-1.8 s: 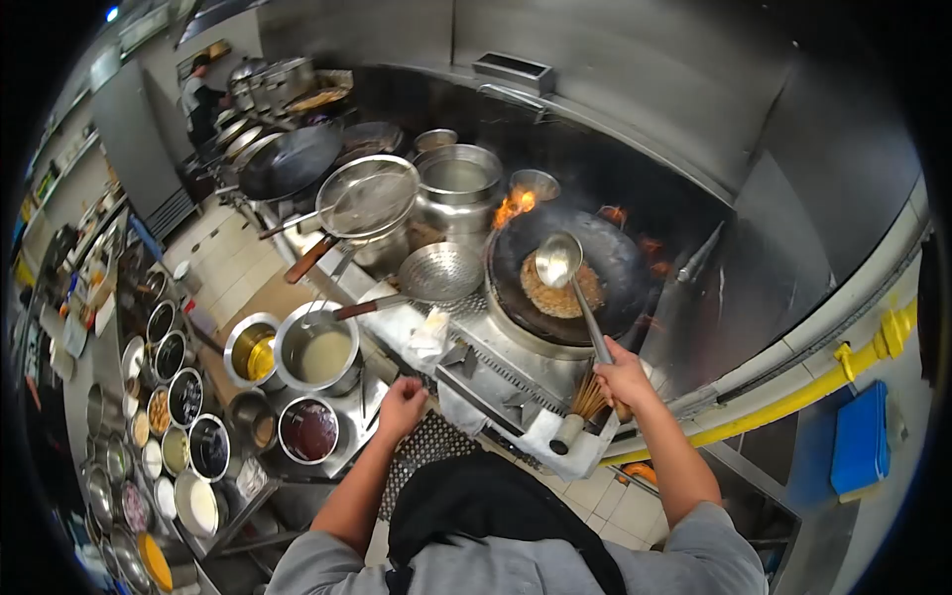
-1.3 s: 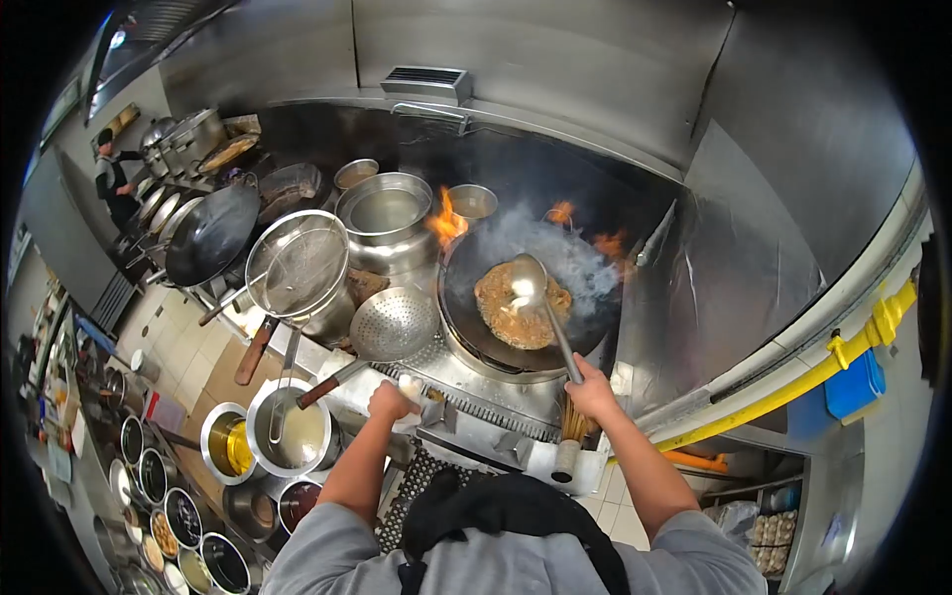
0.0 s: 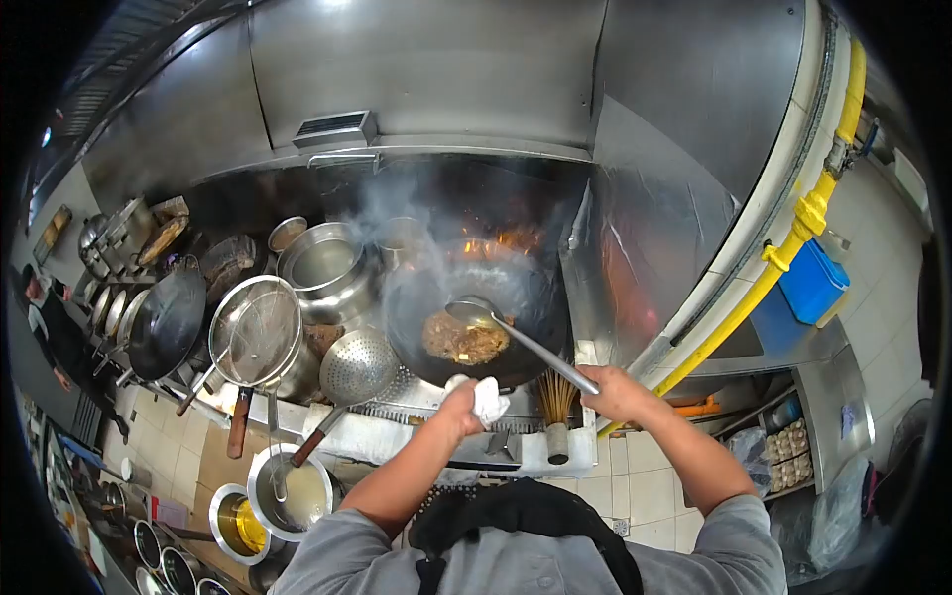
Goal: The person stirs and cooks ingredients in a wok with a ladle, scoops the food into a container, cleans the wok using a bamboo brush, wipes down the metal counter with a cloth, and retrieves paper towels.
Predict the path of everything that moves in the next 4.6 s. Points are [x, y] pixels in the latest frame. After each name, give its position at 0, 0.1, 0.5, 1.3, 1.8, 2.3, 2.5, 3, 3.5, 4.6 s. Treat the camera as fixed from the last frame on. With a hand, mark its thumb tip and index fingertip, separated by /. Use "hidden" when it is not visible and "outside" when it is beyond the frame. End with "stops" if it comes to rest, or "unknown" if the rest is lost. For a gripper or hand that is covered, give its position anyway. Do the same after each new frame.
long steel ladle with wooden grip: [524, 341] [528, 353] [527, 334] [526, 356] [529, 347] [516, 333] [528, 352] [552, 330] [525, 369] [500, 337]
black two-handled wok: [473, 315] [473, 312] [481, 334] [475, 325] [476, 322] [478, 325] [475, 322] [478, 321] [492, 336] [476, 326]
white folded cloth: [483, 399] [476, 389] [486, 438] [487, 395] [478, 406] [490, 428] [482, 395] [475, 402] [478, 418] [474, 420]
left hand: [479, 376]/[489, 375] [476, 372]/[486, 372] [483, 413]/[492, 411] [481, 373]/[492, 375] [478, 393]/[487, 393] [483, 405]/[494, 406] [477, 375]/[490, 378] [477, 389]/[481, 391] [479, 398]/[486, 401] [469, 405]/[478, 407]
right hand: [586, 396]/[576, 366] [596, 402]/[583, 374] [587, 383]/[576, 354] [602, 402]/[584, 373] [603, 395]/[586, 365] [587, 386]/[572, 355] [600, 393]/[579, 364] [590, 367]/[586, 349] [565, 385]/[570, 391] [524, 371]/[531, 373]

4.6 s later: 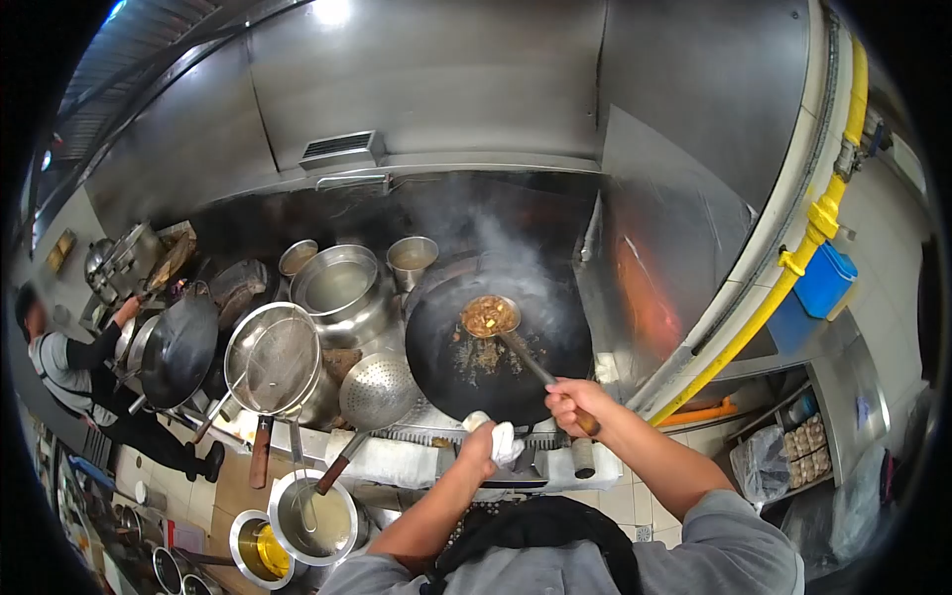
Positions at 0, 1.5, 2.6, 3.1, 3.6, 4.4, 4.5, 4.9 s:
long steel ladle with wooden grip: [527, 358] [563, 421] outside hidden hidden hidden hidden hidden
black two-handled wok: [498, 347] [495, 405] stops
white folded cloth: [501, 440] [549, 514] outside outside outside outside stops
left hand: [496, 425]/[504, 426] [549, 521]/[542, 504] outside outside outside outside stops
right hand: [552, 390]/[559, 392] [623, 454]/[613, 444] outside unknown

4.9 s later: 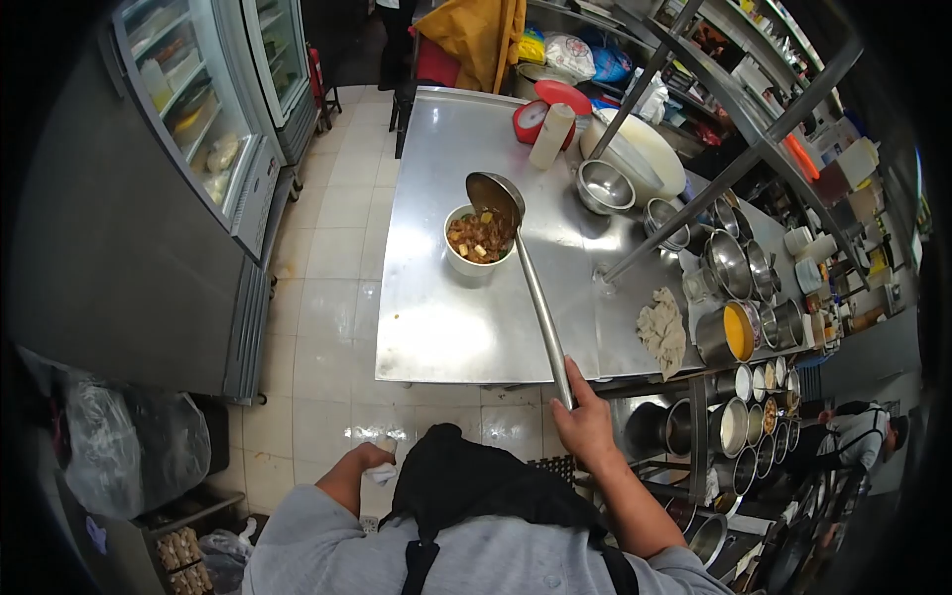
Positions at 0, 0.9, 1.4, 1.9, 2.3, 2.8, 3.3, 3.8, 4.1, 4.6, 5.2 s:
long steel ladle with wooden grip: [537, 296] [537, 285] [565, 315] [709, 589] outside hidden outside outside outside outside hidden
white folded cloth: [382, 464] [379, 454] [431, 447] [601, 552] outside outside outside outside outside outside outside
left hand: [396, 464]/[382, 462] [393, 458]/[378, 452] [447, 458]/[432, 442] [617, 553]/[609, 556] outside outside outside outside outside outside outside
right hand: [556, 404]/[572, 357] [554, 399]/[573, 353] [570, 417]/[584, 373] outside outside outside outside outside outside unknown

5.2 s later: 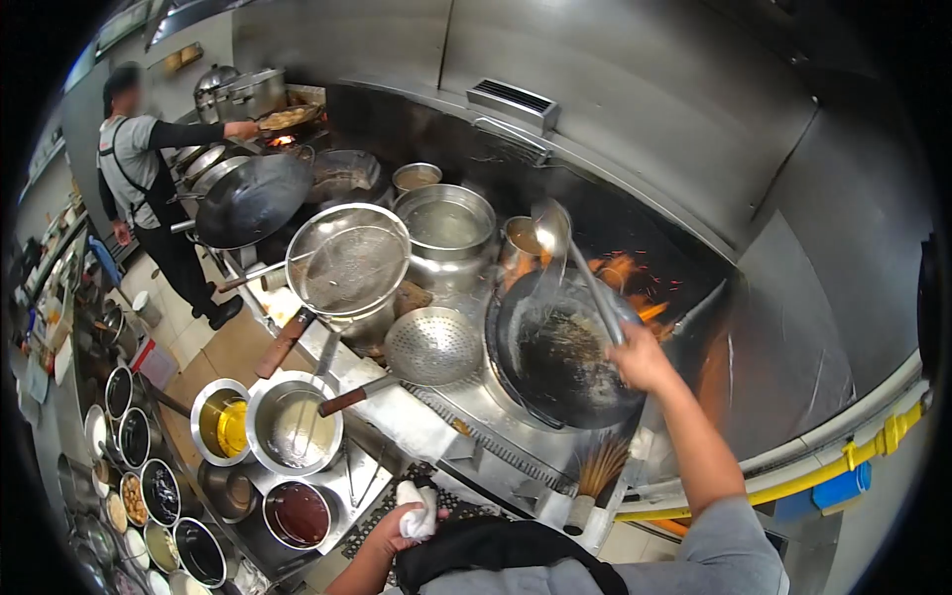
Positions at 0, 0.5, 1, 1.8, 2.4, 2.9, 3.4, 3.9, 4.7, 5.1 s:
long steel ladle with wooden grip: [588, 278] [457, 240] [516, 254] [569, 410] [535, 383] [543, 381] [536, 355] [496, 369] [421, 350] [423, 343]
white folded cloth: [418, 512] [378, 461] [419, 455] [558, 453] [505, 398] [518, 388] [514, 397] [462, 416] [409, 418] [411, 415]
bamboo wok brush: [592, 483] [592, 483] [592, 483] [597, 475] [642, 457] [575, 353] [576, 370] [643, 353] [594, 350] [613, 362]
left hand: [416, 504]/[437, 501] [389, 462]/[399, 453] [431, 455]/[438, 446] [567, 425]/[588, 451] [512, 376]/[538, 402] [518, 367]/[547, 387] [522, 387]/[524, 404] [460, 440]/[448, 417] [418, 428]/[404, 415] [430, 419]/[412, 395]
right hand: [607, 349]/[607, 339] [454, 246]/[457, 250] [556, 284]/[536, 286] [587, 491]/[602, 493] [614, 481]/[622, 469] [616, 368]/[616, 361] [608, 392]/[607, 386] [659, 376]/[666, 370] [609, 353]/[614, 350] [627, 361]/[637, 357]

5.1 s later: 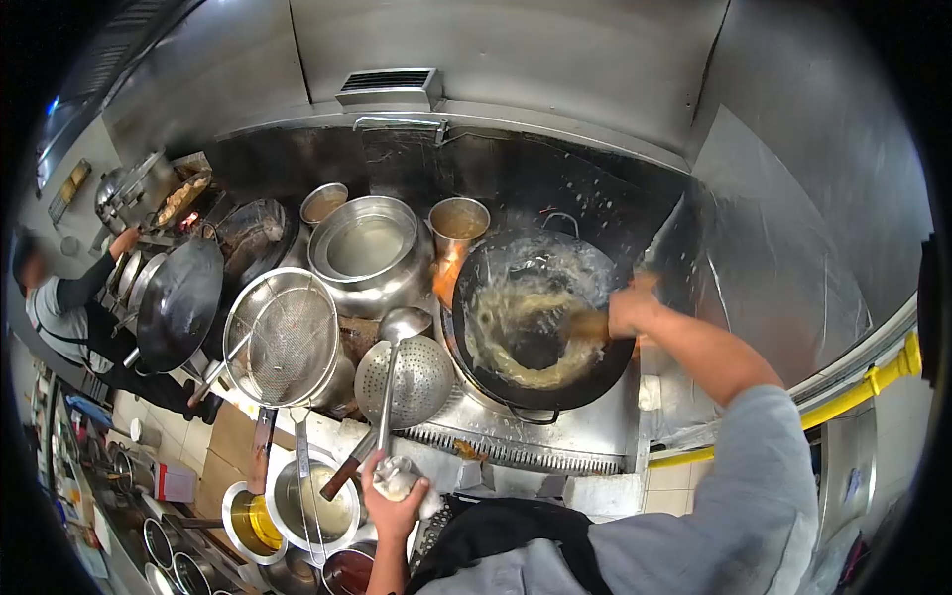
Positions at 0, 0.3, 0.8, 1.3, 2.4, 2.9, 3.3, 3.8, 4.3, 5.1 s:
black two-handled wok: [543, 321] [543, 321] [543, 321] [543, 321] [543, 321] [543, 321] [543, 321] [541, 337] [525, 349] [565, 341]
white folded cloth: [402, 482] [421, 488] [496, 458] [539, 427] [520, 452] [501, 451] [500, 442] [511, 441] [477, 452] [519, 446]
bamboo wok brush: [592, 323] [586, 346] [595, 325] [589, 301] [510, 295] [563, 285] [571, 279] [630, 366] [658, 312] [641, 339]
left hand: [421, 481]/[395, 461] [431, 485]/[432, 464] [493, 438]/[507, 439] [541, 411]/[545, 415] [530, 435]/[533, 443] [504, 435]/[505, 438] [492, 419]/[504, 423] [508, 423]/[504, 426] [477, 440]/[471, 440] [524, 446]/[497, 431]
right hand: [606, 332]/[615, 321] [614, 340]/[609, 328] [615, 326]/[616, 315] [604, 316]/[606, 308] [524, 324]/[527, 314] [579, 301]/[581, 301] [589, 306]/[594, 302] [665, 405]/[659, 377] [693, 357]/[694, 338] [665, 368]/[669, 351]

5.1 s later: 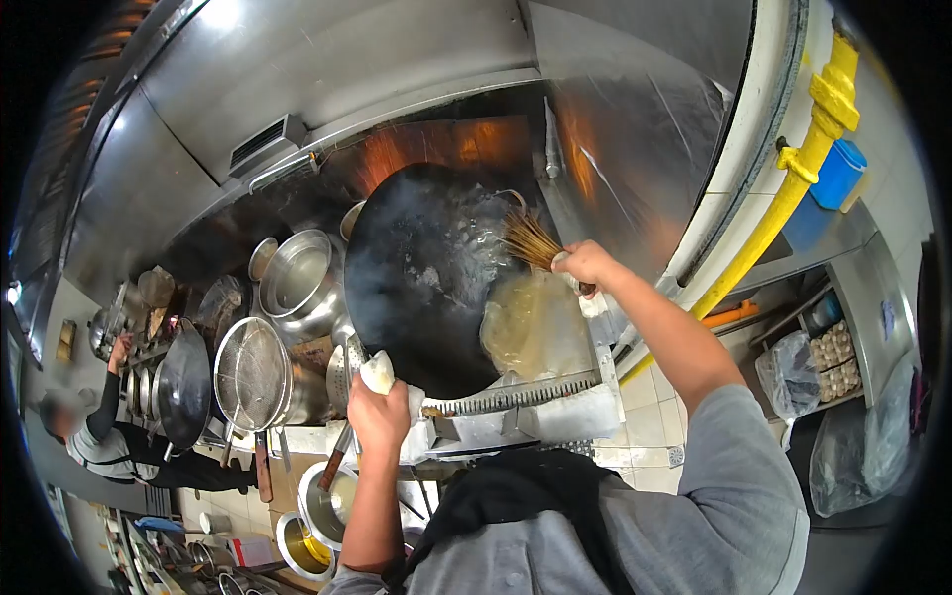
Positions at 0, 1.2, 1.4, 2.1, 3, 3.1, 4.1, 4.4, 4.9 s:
black two-handled wok: [443, 283] [460, 326] [468, 345] [458, 351] [458, 351] [458, 351] hidden hidden hidden
white folded cloth: [390, 384] [477, 447] [485, 476] [383, 436] [380, 481] [380, 481] hidden hidden hidden
bamboo wok brush: [543, 250] [588, 378] [588, 378] [588, 378] hidden hidden hidden hidden hidden
left hand: [396, 383]/[376, 378] [464, 437]/[466, 433] [474, 463]/[479, 463] [396, 447]/[365, 431] outside outside outside outside outside
right hand: [554, 268]/[564, 250] [534, 467]/[525, 459] [553, 465]/[545, 451] [588, 497]/[597, 488] [474, 514]/[456, 496] [482, 531]/[450, 510] outside outside [509, 584]/[499, 583]

